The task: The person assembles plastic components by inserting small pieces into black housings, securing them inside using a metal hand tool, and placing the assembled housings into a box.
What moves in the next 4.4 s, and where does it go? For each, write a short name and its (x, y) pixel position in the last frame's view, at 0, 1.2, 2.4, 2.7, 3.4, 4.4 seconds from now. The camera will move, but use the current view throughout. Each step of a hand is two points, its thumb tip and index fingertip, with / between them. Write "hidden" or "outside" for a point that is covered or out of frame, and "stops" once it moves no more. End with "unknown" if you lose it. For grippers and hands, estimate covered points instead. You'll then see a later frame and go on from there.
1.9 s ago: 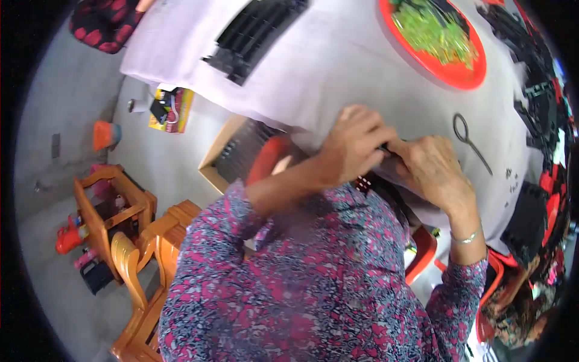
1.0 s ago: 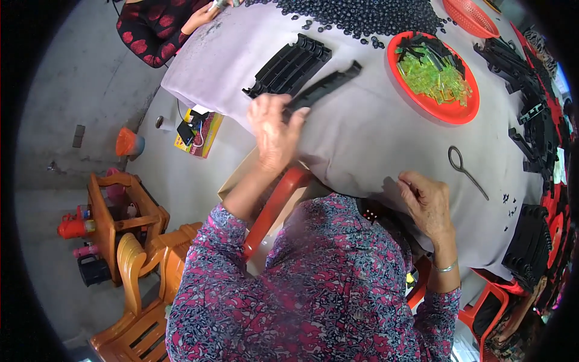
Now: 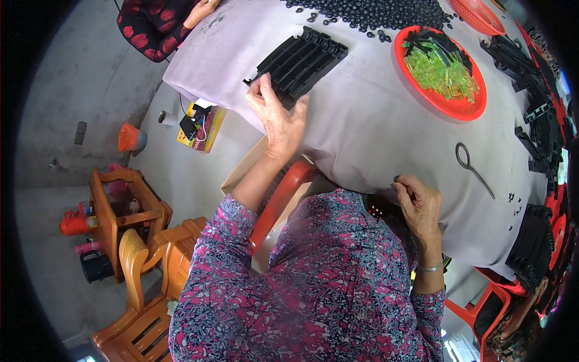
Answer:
row of black plastic housings: (297, 65) (280, 93) (279, 170) (284, 163) (282, 172) (281, 173)
left hand: (300, 97)/(263, 72) (297, 63)/(272, 46) (281, 170)/(264, 175) (290, 163)/(269, 169) (286, 171)/(276, 178) (295, 165)/(272, 176)
right hand: (397, 185)/(400, 183) (411, 184)/(411, 181) (431, 193)/(431, 189) (436, 197)/(437, 190) (444, 215)/(444, 206) (447, 218)/(449, 209)

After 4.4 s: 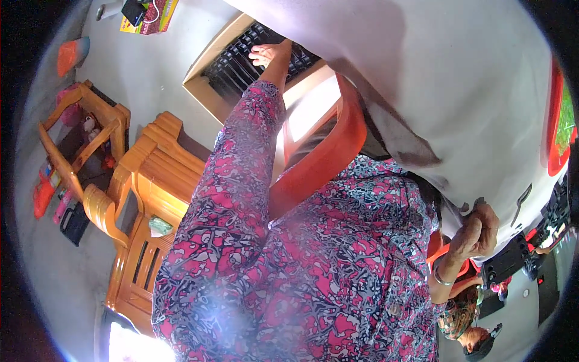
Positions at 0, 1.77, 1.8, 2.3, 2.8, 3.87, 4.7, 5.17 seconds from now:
left hand: (288, 41)/(256, 52) (435, 266)/(475, 270) (435, 265)/(474, 270) (439, 267)/(465, 279) (436, 275)/(463, 283) (443, 267)/(474, 269) (437, 203)/(446, 188) (436, 277)/(456, 290)
right hand: (477, 218)/(480, 204) (481, 307)/(488, 275) (480, 305)/(489, 274) (467, 317)/(482, 299) (460, 317)/(468, 299) (458, 345)/(476, 304) (451, 316)/(473, 305) (455, 339)/(474, 319)

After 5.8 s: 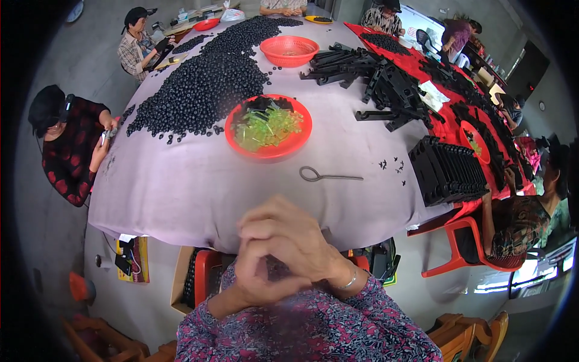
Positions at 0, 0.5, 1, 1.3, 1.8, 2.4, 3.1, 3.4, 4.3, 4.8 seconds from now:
long black plastic housing: hidden hidden hidden hidden hidden hidden hidden hidden (397, 121) (345, 132)
long black plastic housing: (375, 116) (375, 116) (375, 116) (375, 116) (375, 116) (375, 116) (375, 116) (375, 116) (375, 116) (327, 129)
left hand: (310, 285)/(290, 251) (282, 256)/(260, 225) (262, 254)/(251, 233) (257, 247)/(251, 229) (246, 238)/(245, 228) (244, 220)/(246, 223) (246, 220)/(248, 223) (258, 217)/(255, 216) (251, 210)/(248, 210) (254, 212)/(250, 211)
right hand: (266, 250)/(253, 240) (251, 238)/(257, 227) (241, 237)/(255, 237) (243, 232)/(254, 233) (246, 229)/(254, 227) (253, 335)/outside outside (248, 194)/(244, 187) (379, 126)/(384, 125) (332, 152)/(335, 147)

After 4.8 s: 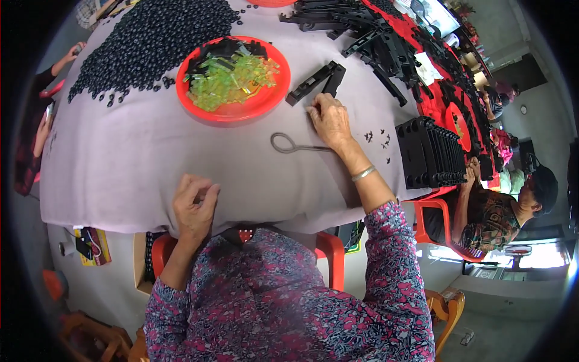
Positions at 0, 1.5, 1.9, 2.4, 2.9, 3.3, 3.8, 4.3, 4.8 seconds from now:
long black plastic housing: (330, 89) (240, 172) (240, 174) (242, 178) (245, 182) stops
small translucent green vial: hidden hidden hidden (257, 82) (256, 136) (245, 180) (240, 181) (244, 179) (243, 176)
left hand: (214, 186)/(209, 186) (213, 186)/(205, 168) (215, 187)/(208, 169) (218, 192)/(210, 172) (220, 196)/(215, 177) (227, 200)/(222, 175) (229, 189)/(232, 177) (239, 185)/(244, 174) (236, 183)/(240, 176)
right hand: (311, 109)/(316, 105) (290, 160)/(288, 150) (278, 91)/(277, 90) (252, 81)/(258, 74) (264, 137)/(258, 132) (263, 181)/(253, 173) (258, 181)/(244, 173) (254, 179)/(245, 173) (244, 177)/(250, 173)

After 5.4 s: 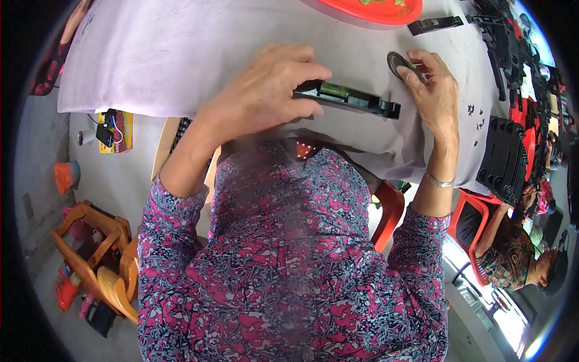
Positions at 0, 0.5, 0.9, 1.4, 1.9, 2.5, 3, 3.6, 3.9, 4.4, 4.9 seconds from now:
long black plastic housing: (346, 97) (349, 99) (350, 97) (344, 97) (337, 94) (345, 96) (342, 94) (346, 96) (334, 96) stops
metal tool with loop handle: (413, 74) (417, 84) (454, 96) (390, 73) (356, 76) (401, 83) (388, 83) (398, 73) (400, 70) (405, 67) (405, 67)
left hand: (314, 104)/(323, 79) (322, 105)/(326, 82) (321, 104)/(324, 84) (325, 106)/(328, 80) (325, 103)/(331, 83) (325, 103)/(331, 78) (322, 100)/(326, 76) (322, 103)/(327, 72) (306, 68)/(297, 34) (237, 24)/(244, 46) (254, 28)/(250, 69)
right hand: (401, 69)/(407, 55) (398, 81)/(405, 73) (510, 83)/(469, 75) (444, 36)/(408, 61) (404, 29)/(382, 63) (450, 44)/(424, 75) (431, 43)/(405, 74) (424, 30)/(418, 51) (389, 55)/(395, 63) (393, 27)/(396, 27) outside

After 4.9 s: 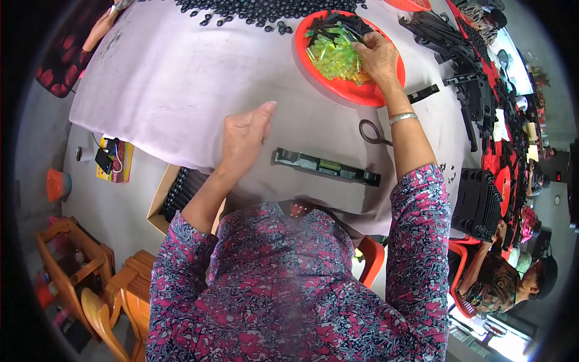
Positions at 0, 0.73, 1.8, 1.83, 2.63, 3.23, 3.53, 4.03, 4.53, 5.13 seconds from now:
long black plastic housing: (327, 168) (327, 168) (329, 167) (329, 166) (328, 170) (329, 169) (330, 170) (329, 169) (333, 169) (339, 166)
small black plastic cover strip: (360, 40) (378, 77) (336, 163) (334, 162) (330, 167) (332, 166) (333, 167) stops
left hand: (271, 103)/(262, 138) (289, 124)/(283, 124) (319, 168)/(319, 145) (318, 170)/(319, 147) (314, 180)/(316, 163) (315, 179)/(317, 160) (313, 177)/(316, 162) (313, 176)/(318, 157) (312, 178)/(320, 164) (312, 179)/(325, 168)
right hand: (355, 42)/(364, 43) (387, 82)/(378, 89) (351, 164)/(351, 171) (350, 164)/(350, 172) (348, 165)/(351, 172) (348, 166)/(351, 176) (350, 167)/(353, 176) (351, 164)/(355, 172) (354, 164)/(358, 170) (349, 162)/(352, 166)

